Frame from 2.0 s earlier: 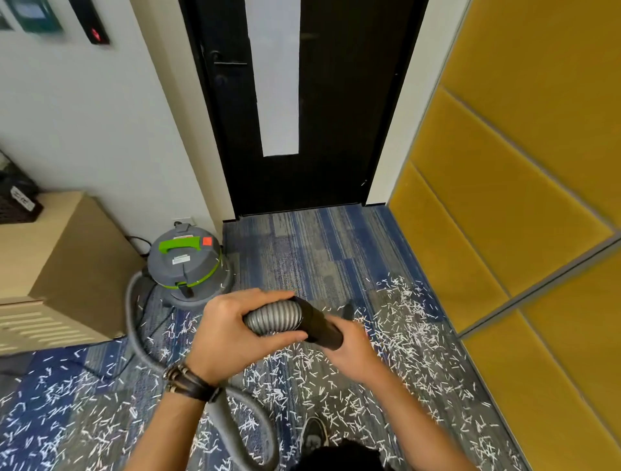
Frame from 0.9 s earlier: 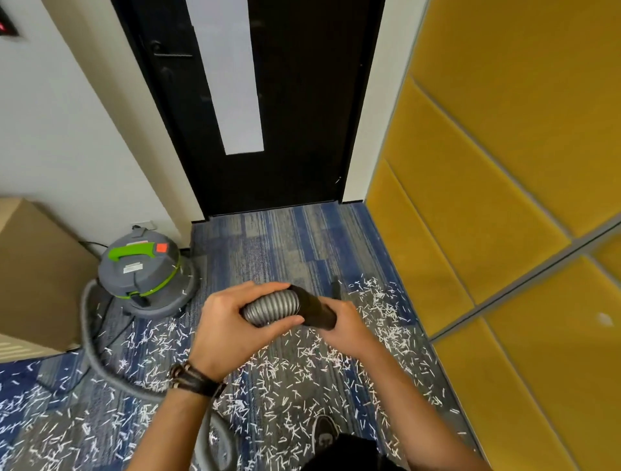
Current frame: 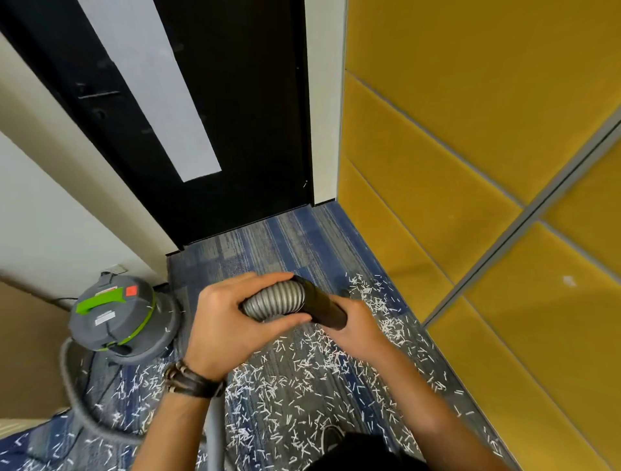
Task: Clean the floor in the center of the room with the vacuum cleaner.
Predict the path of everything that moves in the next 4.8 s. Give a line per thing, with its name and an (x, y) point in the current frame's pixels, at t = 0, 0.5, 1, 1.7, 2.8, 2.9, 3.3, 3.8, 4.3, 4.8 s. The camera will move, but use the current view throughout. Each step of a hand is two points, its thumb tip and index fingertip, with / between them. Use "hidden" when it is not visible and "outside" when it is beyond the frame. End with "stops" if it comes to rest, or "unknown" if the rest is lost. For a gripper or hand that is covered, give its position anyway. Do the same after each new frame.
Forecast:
gray vacuum hose with black wand: (315, 302) (314, 297) (325, 306) (332, 302) (349, 296) (354, 296) (365, 306) (368, 299) (342, 316) (317, 332)
left hand: (306, 321)/(292, 275) (303, 313)/(289, 268) (317, 320)/(307, 277) (328, 315)/(314, 275) (347, 307)/(334, 268) (353, 307)/(340, 268) (365, 316)/(353, 277) (367, 307)/(355, 269) (338, 331)/(328, 290) (304, 361)/(291, 312)
right hand: (319, 326)/(317, 312) (317, 321)/(314, 307) (323, 329)/(321, 315) (332, 323)/(329, 311) (349, 318)/(343, 303) (355, 316)/(348, 300) (368, 324)/(360, 311) (369, 319)/(362, 303) (345, 334)/(339, 319) (324, 348)/(319, 335)

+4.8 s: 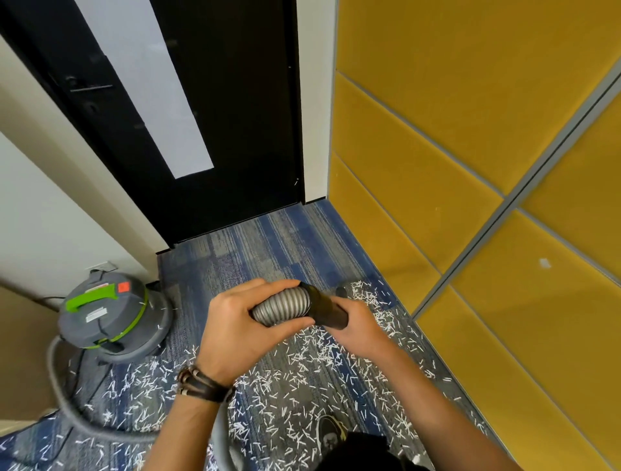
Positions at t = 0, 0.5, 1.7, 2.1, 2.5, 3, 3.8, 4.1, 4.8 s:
gray vacuum hose with black wand: (320, 306) (312, 317) (297, 354) (308, 334) (329, 328) (337, 316) (325, 329) (321, 332) (329, 336)
left hand: (313, 323)/(299, 281) (300, 338)/(289, 295) (277, 385)/(265, 336) (289, 362)/(279, 318) (315, 345)/(307, 308) (324, 326)/(316, 291) (306, 351)/(298, 311) (303, 353)/(296, 314) (311, 361)/(306, 319)
right hand: (324, 326)/(319, 313) (317, 337)/(312, 323) (307, 367)/(302, 355) (320, 348)/(314, 335) (339, 344)/(331, 333) (349, 335)/(341, 325) (335, 349)/(330, 339) (331, 348)/(326, 339) (338, 354)/(333, 340)

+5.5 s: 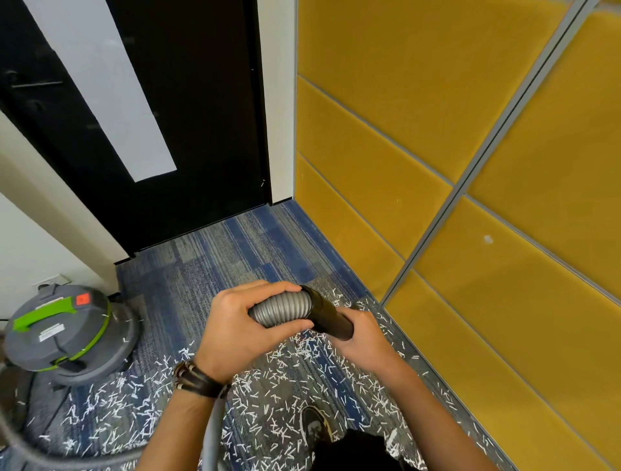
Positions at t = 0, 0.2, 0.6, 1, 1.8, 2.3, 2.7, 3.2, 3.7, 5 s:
gray vacuum hose with black wand: (322, 312) (319, 314) (324, 319) (321, 322) (331, 323) (332, 323) (339, 337) (329, 333) (338, 321) (303, 382)
left hand: (310, 324)/(300, 290) (309, 329)/(300, 292) (315, 334)/(305, 296) (311, 339)/(304, 300) (321, 338)/(313, 300) (320, 338)/(312, 298) (328, 353)/(322, 313) (316, 349)/(308, 307) (330, 337)/(323, 302) (287, 426)/(274, 375)
right hand: (330, 337)/(324, 328) (329, 336)/(323, 326) (330, 343)/(324, 329) (321, 342)/(316, 330) (335, 349)/(329, 336) (337, 348)/(331, 336) (344, 359)/(335, 347) (334, 357)/(329, 349) (346, 339)/(336, 333) (319, 396)/(310, 390)

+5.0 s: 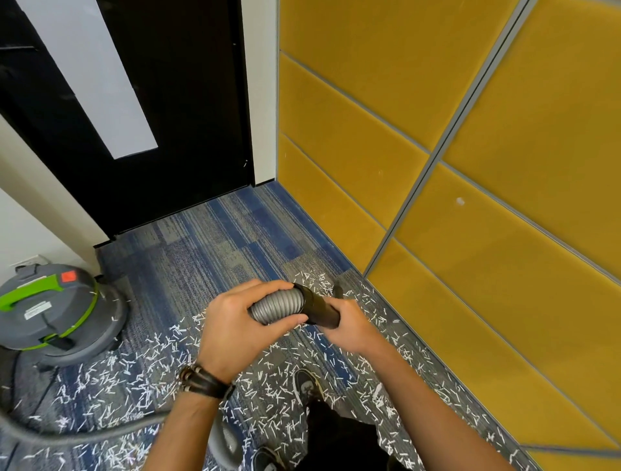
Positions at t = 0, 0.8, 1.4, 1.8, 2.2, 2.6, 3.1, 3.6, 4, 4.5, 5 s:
gray vacuum hose with black wand: (312, 304) (326, 337) (374, 360) (388, 352) (400, 348) (418, 356) (423, 374) (427, 387) (439, 392) (460, 415) (463, 407)
left hand: (308, 320)/(294, 286) (319, 360)/(305, 319) (387, 391)/(364, 346) (399, 384)/(384, 344) (416, 374)/(400, 335) (439, 383)/(424, 340) (451, 407)/(427, 357) (461, 426)/(435, 376) (480, 440)/(450, 387) outside/(478, 415) outside/(485, 413)
right hand: (322, 326)/(315, 320) (328, 356)/(322, 345) (371, 374)/(364, 364) (387, 363)/(378, 355) (393, 360)/(390, 355) (405, 371)/(400, 363) (397, 389)/(395, 380) (408, 401)/(401, 387) (421, 403)/(414, 394) (432, 424)/(430, 420) (442, 408)/(439, 406)

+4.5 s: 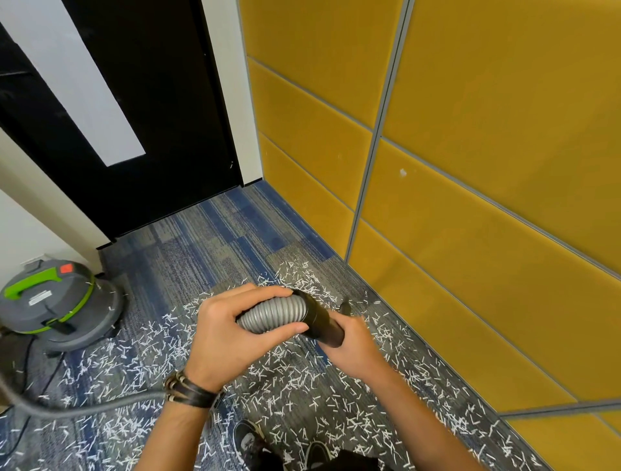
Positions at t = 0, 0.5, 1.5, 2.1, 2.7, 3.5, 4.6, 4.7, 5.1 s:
gray vacuum hose with black wand: (316, 316) (322, 311) (322, 336) (327, 343) (320, 349) (331, 352) (334, 364) (333, 357) (346, 359)
left hand: (304, 326)/(291, 291) (316, 329)/(301, 292) (311, 361)/(296, 323) (319, 364)/(304, 324) (308, 377)/(290, 331) (319, 381)/(303, 333) (319, 392)/(306, 339) (315, 381)/(301, 333) (337, 386)/(323, 339)
right hand: (321, 341)/(317, 337) (333, 329)/(328, 327) (335, 349)/(327, 347) (334, 363)/(333, 361) (325, 369)/(321, 367) (327, 368)/(324, 363) (333, 386)/(331, 382) (338, 381)/(336, 383) (356, 376)/(347, 371)

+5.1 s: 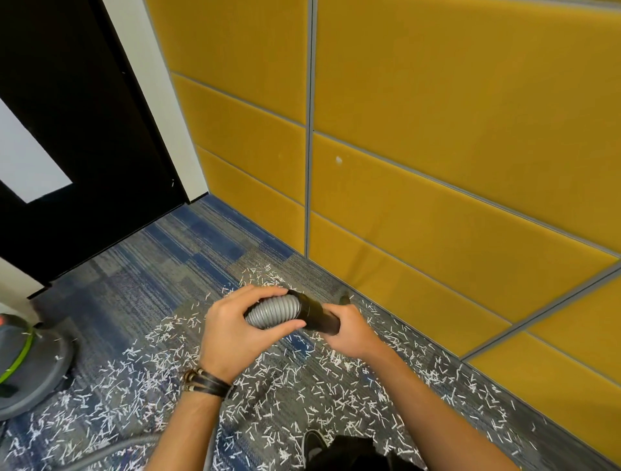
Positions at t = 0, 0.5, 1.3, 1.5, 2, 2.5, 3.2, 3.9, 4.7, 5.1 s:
gray vacuum hose with black wand: (311, 312) (320, 311) (318, 313) (325, 339) (306, 380) (295, 390) (316, 389) (306, 400) (315, 389) (329, 389)
left hand: (304, 324)/(286, 291) (311, 314)/(294, 286) (313, 315)/(298, 285) (318, 349)/(301, 311) (287, 409)/(271, 362) (275, 429)/(261, 375) (299, 425)/(283, 374) (285, 447)/(269, 383) (295, 426)/(281, 368) (316, 424)/(302, 367)
right hand: (325, 331)/(316, 328) (328, 327)/(325, 326) (333, 337)/(329, 334) (332, 359)/(329, 356) (324, 392)/(315, 391) (304, 400)/(301, 399) (321, 401)/(318, 396) (316, 418)/(309, 411) (328, 406)/(322, 400) (339, 401)/(330, 393)

